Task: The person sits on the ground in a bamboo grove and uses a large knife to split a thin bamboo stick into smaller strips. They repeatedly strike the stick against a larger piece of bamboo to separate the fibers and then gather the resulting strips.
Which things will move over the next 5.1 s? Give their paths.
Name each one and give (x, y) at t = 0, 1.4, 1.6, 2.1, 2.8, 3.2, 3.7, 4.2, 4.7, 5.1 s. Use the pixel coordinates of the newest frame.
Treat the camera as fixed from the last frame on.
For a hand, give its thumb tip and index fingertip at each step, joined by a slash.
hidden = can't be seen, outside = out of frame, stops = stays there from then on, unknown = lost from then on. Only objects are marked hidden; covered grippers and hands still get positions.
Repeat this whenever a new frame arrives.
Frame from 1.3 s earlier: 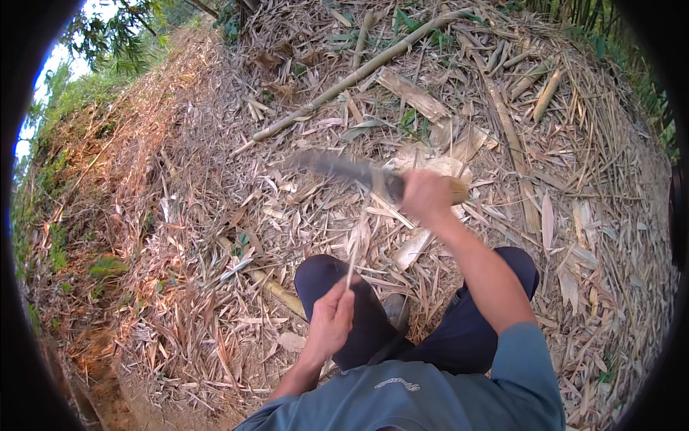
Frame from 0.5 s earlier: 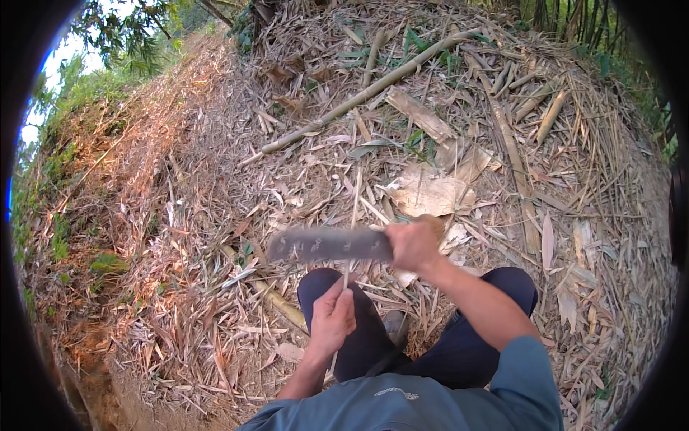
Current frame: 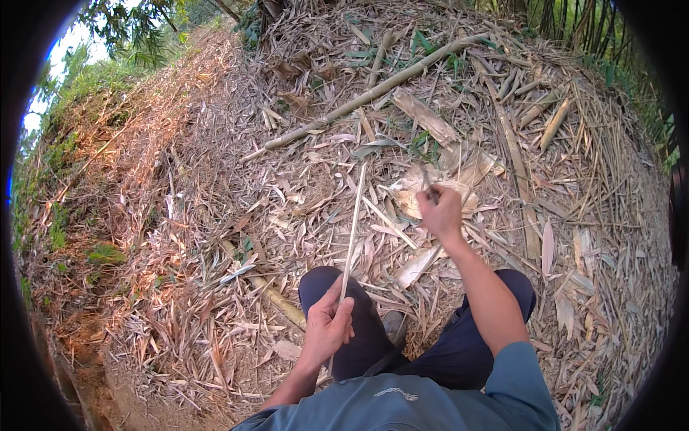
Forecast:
large cleaver knife with wooden handle: (426, 181) (361, 241) (401, 168) (462, 160) (369, 226) (360, 265) (365, 222) (385, 186) (349, 262) (349, 263)
thin bamboo stick: (351, 248) (352, 271) (355, 278) (385, 276) (359, 243) (355, 232) (361, 262) (370, 277) (350, 237) (353, 237)
left hand: (351, 298)/(350, 277) (346, 311)/(354, 288) (340, 328)/(351, 306) (369, 324)/(367, 299) (352, 279)/(359, 260) (338, 278)/(353, 286) (355, 299)/(364, 279) (362, 318)/(369, 295) (349, 295)/(350, 275) (351, 299)/(348, 277)
right hand: (419, 196)/(422, 205) (393, 227)/(407, 226) (419, 195)/(426, 197) (425, 188)/(424, 194) (396, 226)/(416, 229) (393, 236)/(399, 236) (399, 221)/(407, 223) (411, 212)/(415, 211) (380, 246)/(387, 242) (375, 250)/(384, 241)

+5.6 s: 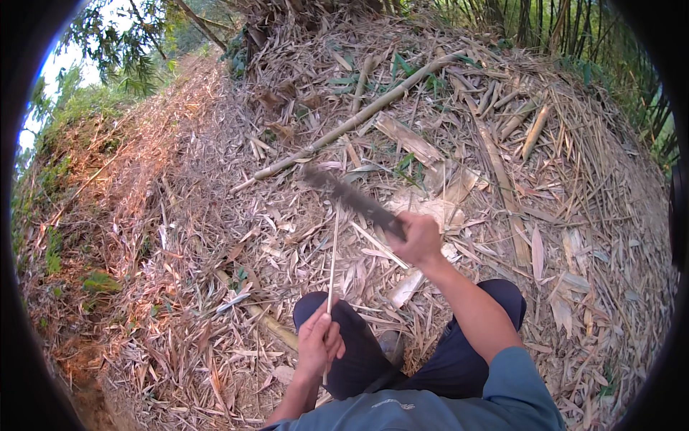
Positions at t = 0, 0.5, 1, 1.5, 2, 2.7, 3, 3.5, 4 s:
large cleaver knife with wooden handle: (370, 210) (342, 273) (353, 238) (383, 192) (343, 277) (368, 205) (345, 286) (362, 225) (351, 244)
thin bamboo stick: (332, 280) (342, 252) (345, 274) (347, 267) (343, 254) (343, 281) (345, 262) (339, 293) (333, 297)
left hand: (326, 313)/(337, 297) (337, 310)/(348, 293) (339, 322)/(348, 304) (332, 325)/(344, 301) (331, 307)/(342, 290) (331, 338)/(338, 316) (341, 327)/(341, 306) (338, 339)/(332, 313) (330, 343)/(325, 318)
right hand: (388, 232)/(397, 229) (369, 265)/(382, 261) (384, 242)/(389, 233) (399, 218)/(406, 219) (380, 258)/(387, 256) (389, 228)/(400, 226) (378, 262)/(384, 258) (389, 241)/(397, 237) (387, 259)/(390, 253)

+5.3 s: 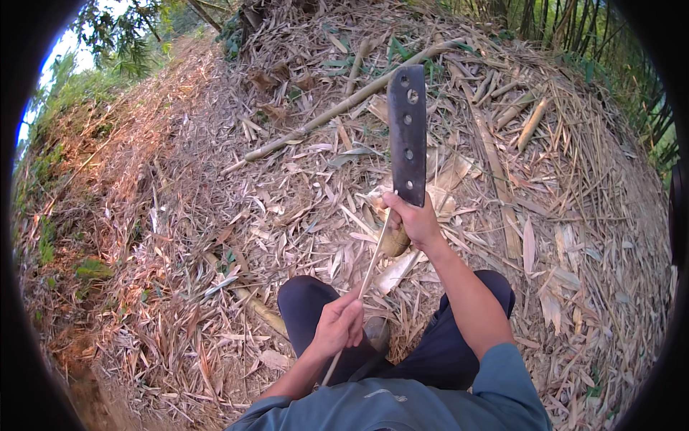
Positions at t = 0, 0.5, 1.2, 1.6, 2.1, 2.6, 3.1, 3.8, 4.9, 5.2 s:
large cleaver knife with wooden handle: (408, 162) (336, 245) (389, 191) (422, 162) (424, 173) (365, 199) (351, 214) (331, 272) (338, 249) (335, 265)
thin bamboo stick: (364, 288) (322, 280) (322, 287) (344, 310) (281, 258) (284, 209) (336, 243) (328, 242) (328, 228) (328, 239)
left hand: (357, 301)/(366, 280) (316, 290)/(326, 266) (313, 297)/(325, 271) (341, 298)/(363, 278) (324, 259)/(321, 227) (292, 240)/(310, 241) (336, 282)/(343, 275) (318, 292)/(322, 304) (330, 291)/(336, 283) (326, 290)/(331, 289)
right hand: (389, 192)/(390, 204) (369, 244)/(378, 238) (383, 204)/(392, 208) (398, 194)/(406, 200) (395, 204)/(398, 212) (383, 223)/(396, 220) (377, 225)/(393, 221) (363, 259)/(367, 254) (369, 249)/(378, 246) (361, 247)/(371, 241)

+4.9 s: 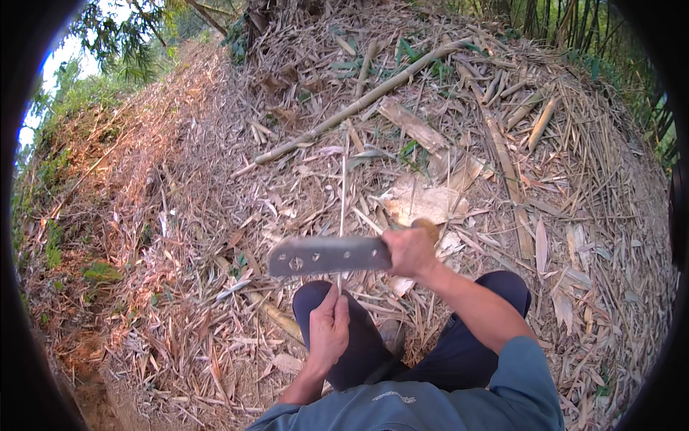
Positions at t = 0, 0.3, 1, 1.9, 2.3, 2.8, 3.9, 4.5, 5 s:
large cleaver knife with wooden handle: (351, 254) (349, 270) (377, 186) (342, 282) (416, 178) (345, 292) (358, 242) (455, 164) (413, 188)
thin bamboo stick: (341, 234) (341, 245) (354, 278) (344, 249) (364, 267) (351, 251) (367, 283) (386, 291) (365, 287)
left hand: (345, 298)/(350, 289) (340, 297)/(345, 295) (344, 338)/(350, 322) (344, 300)/(348, 283) (357, 329)/(353, 305) (355, 316)/(348, 295) (366, 331)/(362, 303) (369, 345)/(373, 316) (362, 301)/(366, 273)
right hand: (382, 253)/(391, 250) (374, 252)/(384, 246) (394, 209)/(402, 211) (373, 264)/(381, 251) (416, 196)/(426, 199) (368, 276)/(388, 268) (391, 235)/(405, 230) (433, 183)/(432, 189) (409, 214)/(418, 222)

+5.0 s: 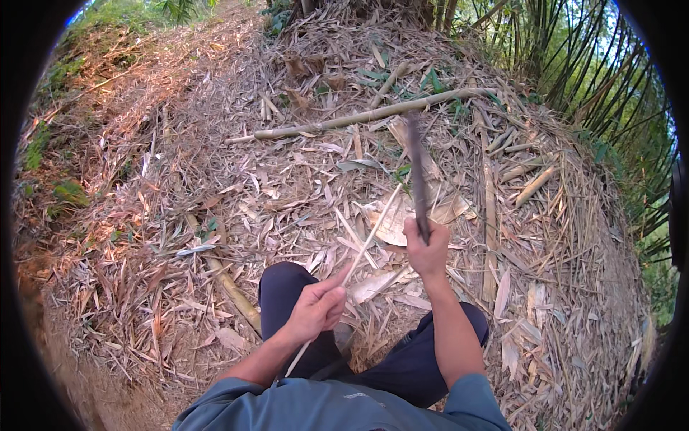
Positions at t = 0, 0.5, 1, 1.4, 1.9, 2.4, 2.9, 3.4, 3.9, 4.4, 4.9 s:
large cleaver knife with wooden handle: (420, 199) (343, 249) (368, 205) (340, 243) (352, 221) (415, 202) (407, 262) (403, 286) stops
thin bamboo stick: (348, 277) (318, 279) (318, 278) (312, 280) (321, 274) (311, 272) (339, 202) (354, 183) (375, 190) stops
left hand: (342, 289)/(351, 265) (318, 287)/(328, 264) (303, 305)/(312, 280) (301, 300)/(315, 280) (311, 308)/(314, 282) (311, 294)/(307, 266) (337, 183)/(349, 182) (347, 172)/(354, 174) (369, 178)/(374, 180) (368, 181)/(376, 180) (344, 160)/(355, 156)
right hand: (405, 224)/(410, 233) (375, 245)/(386, 244) (382, 230)/(392, 233) (370, 248)/(382, 244) (376, 240)/(386, 238) (403, 215)/(402, 229) (404, 278)/(413, 284) (412, 210)/(406, 219) (409, 234)/(402, 243) (412, 238)/(407, 245) (435, 239)/(440, 244)

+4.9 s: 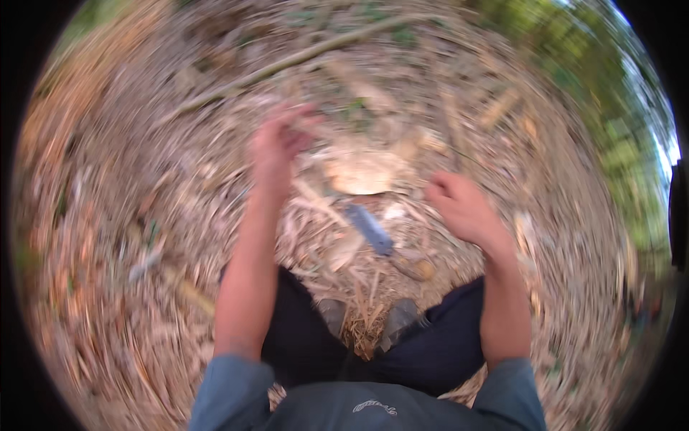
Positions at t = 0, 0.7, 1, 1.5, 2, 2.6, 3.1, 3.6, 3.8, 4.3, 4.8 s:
thin bamboo stick: (327, 143) (334, 148) (336, 150) (388, 140) (382, 133) (402, 133) (409, 145) (373, 142) (358, 144) (361, 143) (355, 136)
left hand: (276, 113)/(289, 105) (251, 130)/(240, 116) (261, 125)/(264, 120) (327, 115)/(333, 117) (330, 107)/(338, 112) (348, 105)/(356, 115) (355, 116)/(358, 121) (307, 112)/(313, 113) (300, 122)/(304, 124) (289, 118)/(295, 121) (280, 112)/(286, 113)
right hand: (424, 190)/(429, 193) (415, 182)/(416, 178) (424, 174)/(429, 182) (479, 183)/(486, 189) (471, 177)/(477, 182) (480, 174)/(485, 178) (477, 179)/(483, 193) (442, 177)/(448, 184) (436, 179)/(440, 183) (428, 174)/(435, 182) (427, 166)/(437, 177)

